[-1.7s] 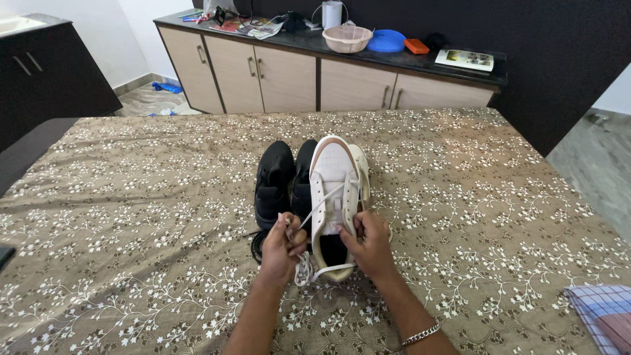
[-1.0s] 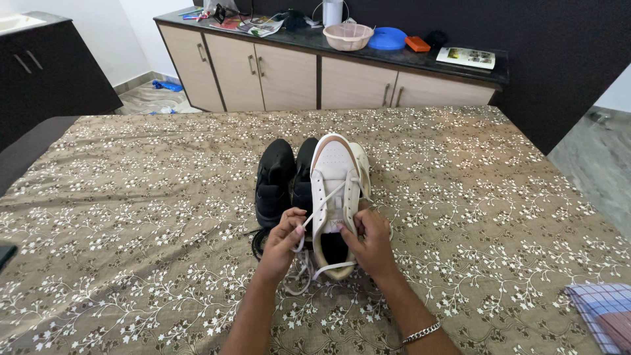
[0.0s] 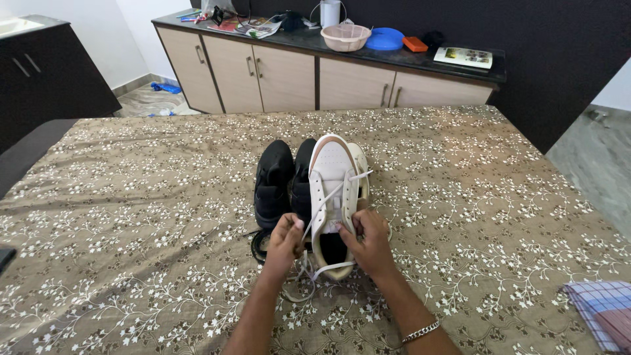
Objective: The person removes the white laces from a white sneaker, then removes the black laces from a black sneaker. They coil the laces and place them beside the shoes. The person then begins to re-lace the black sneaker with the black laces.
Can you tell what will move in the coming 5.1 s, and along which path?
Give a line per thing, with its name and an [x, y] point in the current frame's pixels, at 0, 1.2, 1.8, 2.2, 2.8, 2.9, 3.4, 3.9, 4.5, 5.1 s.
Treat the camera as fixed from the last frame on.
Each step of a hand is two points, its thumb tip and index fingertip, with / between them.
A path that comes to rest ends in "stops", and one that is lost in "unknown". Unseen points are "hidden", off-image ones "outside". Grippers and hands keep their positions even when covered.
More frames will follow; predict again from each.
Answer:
white shoelace: [303, 258] [296, 264] [307, 273] [337, 268] [347, 239] [340, 243] [368, 243] [362, 240] [374, 205] [319, 229]
left hand: [299, 223]/[299, 226] [276, 215]/[279, 219] [317, 242]/[316, 243] [341, 253]/[330, 241] [290, 239]/[298, 248] [309, 237]/[316, 242] [356, 264]/[372, 257] [351, 248]/[360, 221] [340, 234]/[328, 200] [310, 226]/[318, 199]
right hand: [340, 229]/[355, 229] [341, 228]/[355, 229] [342, 241]/[355, 213] [338, 269]/[334, 273] [403, 214]/[402, 205] [371, 238]/[374, 220] [383, 223]/[378, 218] [363, 246]/[353, 256] [414, 187]/[396, 192] [342, 244]/[345, 253]

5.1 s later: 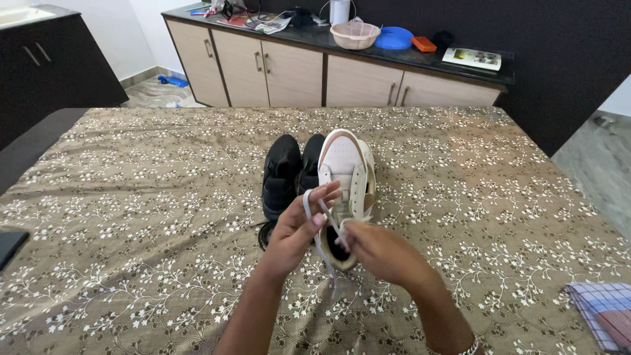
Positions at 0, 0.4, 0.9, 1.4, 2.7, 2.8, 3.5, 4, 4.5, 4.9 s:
white and pink sneaker: [342, 195] [342, 195] [343, 199] [371, 181] [395, 185] stops
white shoelace: [327, 222] [333, 226] [308, 206] [307, 214] [313, 214] [316, 212] [314, 231] [293, 249] [303, 247] [322, 233]
left hand: [320, 218]/[328, 192] [348, 254]/[350, 213] [311, 207]/[303, 210] [309, 215]/[307, 219] [319, 215]/[314, 219] [317, 213]/[319, 214] [265, 191]/[276, 199] [186, 209]/[157, 225] [312, 242]/[309, 206] [319, 237]/[316, 235]
right hand: [349, 238]/[351, 247] [339, 225]/[341, 216] [350, 243]/[378, 206] [394, 215]/[389, 219] [415, 185]/[419, 190] [419, 185]/[430, 183] [341, 231]/[339, 234] [351, 226]/[341, 227] [346, 230]/[336, 233] [359, 221]/[345, 220]

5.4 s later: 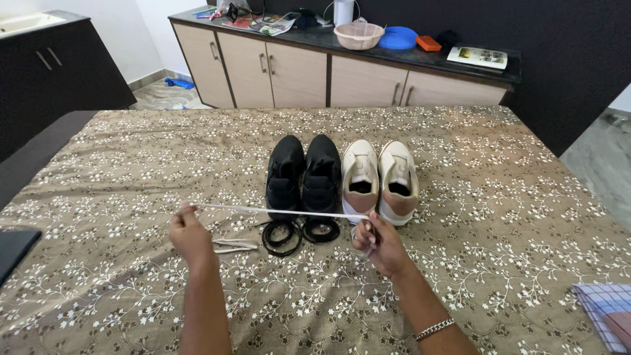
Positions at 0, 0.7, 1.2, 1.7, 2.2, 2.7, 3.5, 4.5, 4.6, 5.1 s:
white shoelace: [286, 213] [272, 251] [289, 257] [287, 259] [273, 257] [265, 255] [275, 253] [355, 235] [353, 232] [339, 231]
left hand: [185, 207]/[199, 212] [338, 247]/[343, 228] [354, 256]/[349, 250] [353, 264]/[348, 261] [341, 244]/[338, 237] [318, 227]/[316, 225] [345, 248]/[340, 242] [348, 253]/[340, 254] [343, 249]/[340, 250] [328, 233]/[322, 230]
right hand: [373, 216]/[370, 230] [359, 225]/[358, 242] [382, 205]/[372, 203] [395, 204]/[382, 193] [342, 236]/[333, 228] [336, 248]/[328, 260] [347, 232]/[336, 231] [380, 209]/[367, 209] [363, 216]/[347, 219] [356, 230]/[359, 244]

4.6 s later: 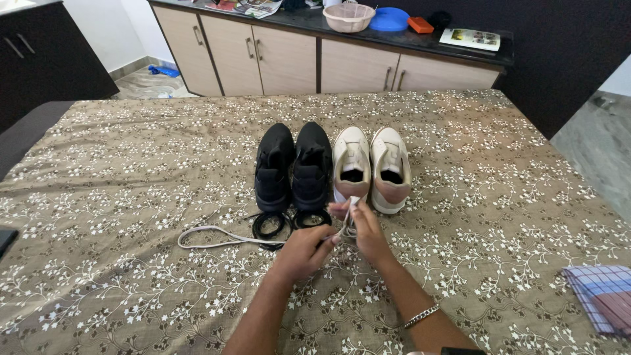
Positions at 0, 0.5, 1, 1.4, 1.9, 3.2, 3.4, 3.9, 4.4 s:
white shoelace: [345, 222] [332, 221] [351, 217] [336, 228] [339, 220] [350, 218] [354, 215] [325, 234] [328, 235]
left hand: [336, 239]/[333, 240] [320, 223]/[314, 221] [334, 244]/[324, 248] [337, 243]/[333, 240] [329, 235]/[326, 232] [328, 233]/[325, 229] [339, 245]/[337, 239] [321, 225]/[313, 224] [324, 222]/[327, 221]
right hand: [355, 205]/[339, 208] [349, 219]/[352, 233] [390, 194]/[381, 194] [340, 222]/[327, 224] [357, 218]/[354, 226] [372, 212]/[369, 223] [373, 202]/[362, 205] [326, 232]/[318, 239] [335, 231]/[334, 240]

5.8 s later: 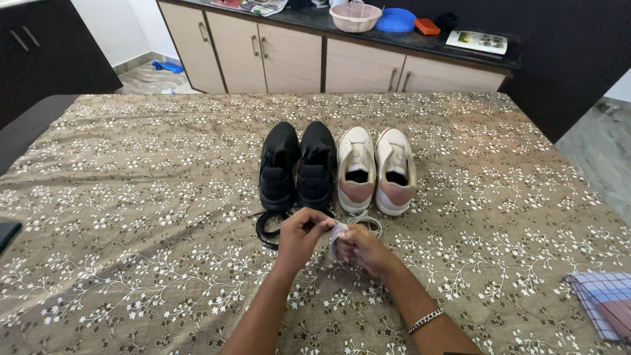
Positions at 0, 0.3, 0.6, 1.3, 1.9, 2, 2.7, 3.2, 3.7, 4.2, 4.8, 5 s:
white shoelace: [336, 237] [335, 238] [347, 222] [342, 233] [339, 234] [338, 233] [340, 228] [342, 225] [358, 222] [398, 218] [396, 226] [394, 226]
left hand: [329, 223]/[326, 222] [317, 214]/[318, 211] [335, 225]/[336, 224] [336, 240]/[339, 217] [338, 239]/[344, 230] [337, 237]/[339, 227] [333, 228]/[331, 215] [333, 224]/[329, 222] [350, 235]/[340, 230] [340, 226]/[332, 230] [338, 226]/[331, 227] [334, 223]/[327, 225]
right hand: [343, 236]/[347, 246] [342, 231]/[347, 241] [358, 212]/[353, 220] [348, 226]/[338, 231] [350, 221]/[340, 238] [350, 221]/[340, 237] [349, 216]/[339, 228] [348, 212]/[338, 213] [371, 207]/[354, 209] [392, 222]/[401, 212] [390, 222]/[399, 216] [378, 226]/[392, 214]

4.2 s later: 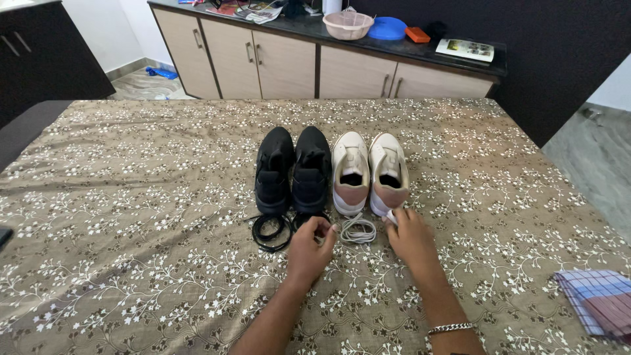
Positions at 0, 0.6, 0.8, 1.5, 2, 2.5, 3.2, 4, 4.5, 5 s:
white shoelace: [391, 218] [390, 226] [388, 225] [402, 233] stops
black shoelace: [271, 232] [271, 232] [271, 232] [271, 232] [272, 229] [270, 228] [253, 231] stops
left hand: [335, 227]/[328, 231] [334, 227]/[326, 228] [330, 224]/[323, 226] [298, 214]/[290, 213] [282, 241]/[281, 223] [278, 237]/[273, 220] [323, 247]/[324, 236] [304, 224]/[295, 212] [295, 221]/[287, 214] [294, 220]/[285, 215]
right hand: [386, 222]/[394, 213] [384, 223]/[393, 217] [373, 226]/[386, 214] [350, 245]/[364, 215] [346, 246]/[347, 232] [342, 244]/[346, 228] [346, 244]/[340, 233] [343, 236]/[350, 226] [348, 230]/[352, 225] [350, 232]/[354, 228]

